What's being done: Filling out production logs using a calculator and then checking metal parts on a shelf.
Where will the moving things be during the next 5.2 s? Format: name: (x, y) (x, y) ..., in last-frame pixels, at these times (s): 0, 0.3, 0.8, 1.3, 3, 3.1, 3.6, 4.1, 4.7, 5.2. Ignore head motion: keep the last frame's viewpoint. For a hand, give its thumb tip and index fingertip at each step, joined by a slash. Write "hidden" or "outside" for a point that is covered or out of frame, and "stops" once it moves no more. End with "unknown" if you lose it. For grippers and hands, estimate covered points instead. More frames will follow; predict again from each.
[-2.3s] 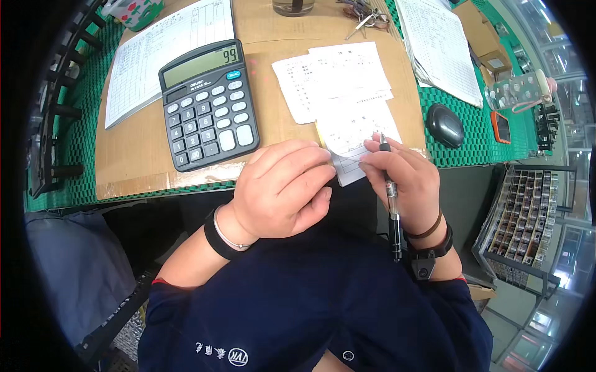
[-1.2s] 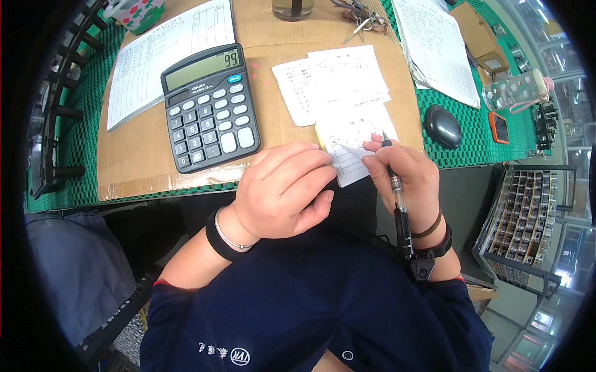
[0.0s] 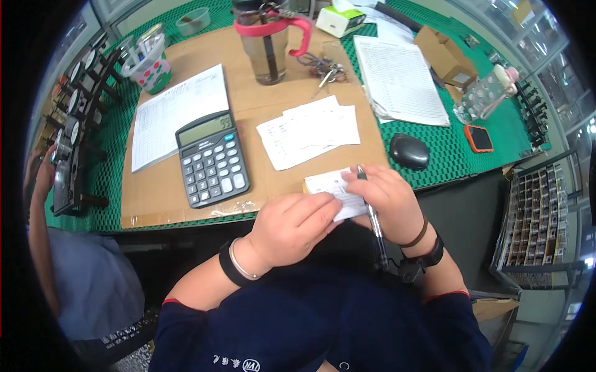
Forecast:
black and clear pen: (372, 216) (478, 159) (448, 140) (381, 200) (425, 187) (432, 195) (418, 195) (411, 195) stops
small notepad with yellow backing: (335, 193) (464, 119) (444, 112) (451, 115) stops
black desktop calculator: (212, 158) (212, 158) (212, 158) (212, 158) (206, 151) (194, 148) (180, 160) stops
large production log pad: (175, 113) (175, 113) (175, 113) (177, 114) (348, 170) (350, 176) (333, 182) (326, 183) stops
bunch of small paper slips: (319, 126) (319, 126) (319, 126) (319, 126) (319, 126) (319, 126) (319, 126) (297, 107) stops
left hand: (330, 222)/(337, 205) (275, 203)/(275, 160) (148, 149)/(128, 132) (150, 144)/(142, 150) (255, 174)/(251, 156) (236, 171)/(234, 150) (245, 127)/(233, 109) (276, 123)/(262, 101) (266, 105)/(257, 94) (287, 126)/(265, 102)
right hand: (351, 216)/(351, 186) (472, 127)/(478, 118) (438, 123)/(449, 112) (368, 187)/(372, 169) (414, 170)/(424, 159) (418, 177)/(427, 166) (404, 177)/(413, 166) (398, 176)/(408, 167) stops

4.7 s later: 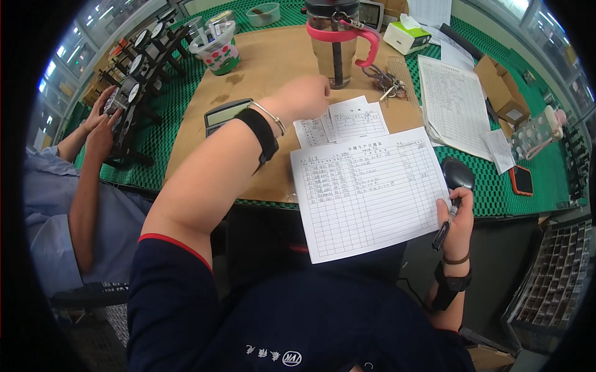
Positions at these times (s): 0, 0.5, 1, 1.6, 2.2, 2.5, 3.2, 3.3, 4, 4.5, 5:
black and clear pen: (447, 223) (446, 224) (445, 226) (456, 224) (473, 221) (376, 210) (370, 222) stops
large production log pad: (369, 193) (368, 194) (368, 193) (372, 195) (365, 195) (357, 188) stops
bunch of small paper slips: (356, 118) (358, 118) (360, 116) (284, 90) (265, 108) stops
left hand: (328, 107)/(321, 95) (344, 131)/(327, 104) (339, 123)/(337, 104) (261, 77)/(260, 70) (305, 231)/(312, 210) (316, 228)/(315, 211) stops
right hand: (439, 201)/(450, 197) (438, 202)/(449, 197) (438, 204)/(449, 199) (439, 202)/(451, 196) (449, 186)/(443, 178) (352, 196)/(344, 195) (330, 206)/(344, 212) stops

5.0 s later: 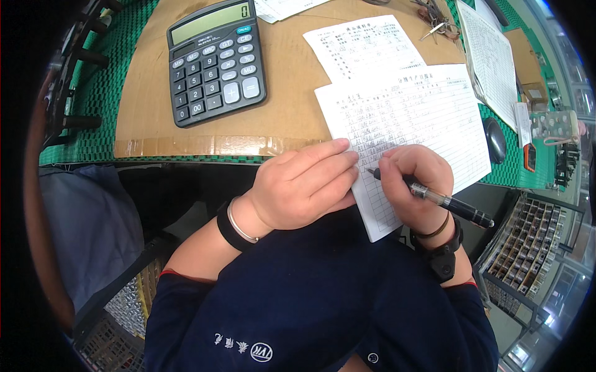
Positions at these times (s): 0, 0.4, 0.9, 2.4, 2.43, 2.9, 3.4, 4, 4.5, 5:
black and clear pen: (429, 194) (429, 195) (431, 196) (437, 190) (436, 190) (436, 190) (434, 192) (439, 188) stops
right hand: (374, 164)/(395, 176) (375, 163)/(396, 177) (378, 162)/(399, 176) (387, 158)/(406, 171) (387, 158)/(406, 171) (388, 157)/(407, 171) (385, 159)/(404, 172) (392, 157)/(409, 172) stops

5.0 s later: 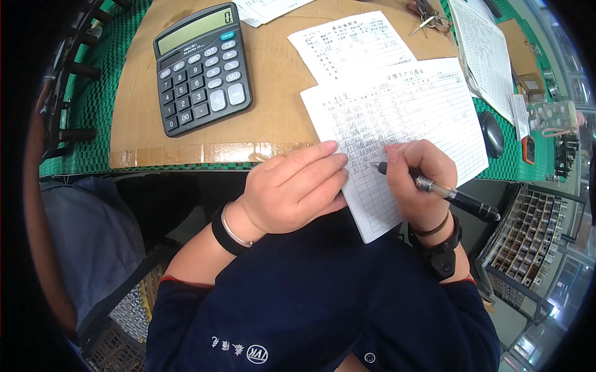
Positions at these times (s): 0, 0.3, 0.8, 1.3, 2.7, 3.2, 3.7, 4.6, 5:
black and clear pen: (434, 188) (432, 191) (434, 190) (434, 191) (440, 182) (440, 183) (442, 183) (451, 173) (454, 178)
right hand: (382, 154)/(401, 169) (381, 153)/(400, 170) (383, 155)/(402, 170) (383, 154)/(402, 171) (389, 152)/(406, 169) (390, 152)/(407, 168) (391, 150)/(408, 168) (403, 143)/(417, 166) (408, 145)/(422, 165)

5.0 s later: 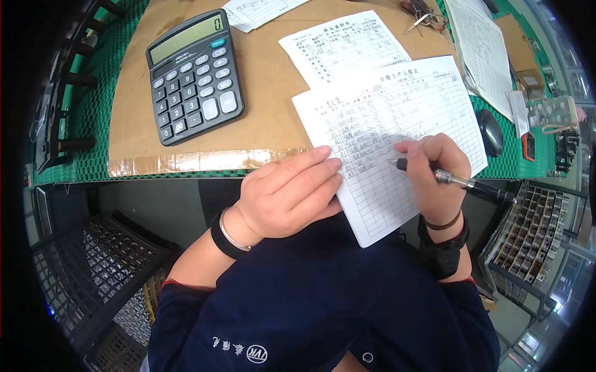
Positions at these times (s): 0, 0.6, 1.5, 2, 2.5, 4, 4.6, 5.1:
black and clear pen: (451, 179) (444, 180) (444, 179) (455, 172) (452, 174) (454, 172) (467, 160) (462, 164)
right hand: (404, 147)/(418, 167) (395, 149)/(412, 167) (396, 148)/(413, 166) (405, 143)/(421, 164) (405, 142)/(421, 162) (407, 140)/(423, 161) (428, 129)/(438, 151) (418, 135)/(435, 157)

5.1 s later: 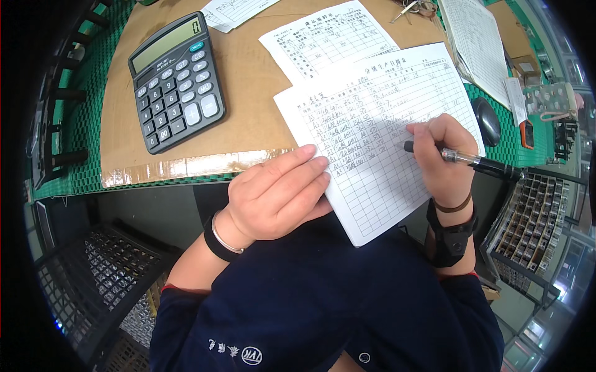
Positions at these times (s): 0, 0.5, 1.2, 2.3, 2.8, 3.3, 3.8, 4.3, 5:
black and clear pen: (458, 157) (457, 156) (483, 130) (473, 122) (480, 128) (468, 137) (462, 148) (460, 149) (465, 146)
medium printed paper form: (329, 43) (329, 43) (329, 43) (316, 54) (352, 92) stops
right hand: (411, 128)/(429, 150) (412, 126)/(430, 148) (462, 102)/(460, 123) (451, 97)/(452, 115) (460, 99)/(460, 120) (421, 115)/(433, 127) (415, 126)/(430, 141) (414, 126)/(428, 140) (420, 121)/(436, 139)

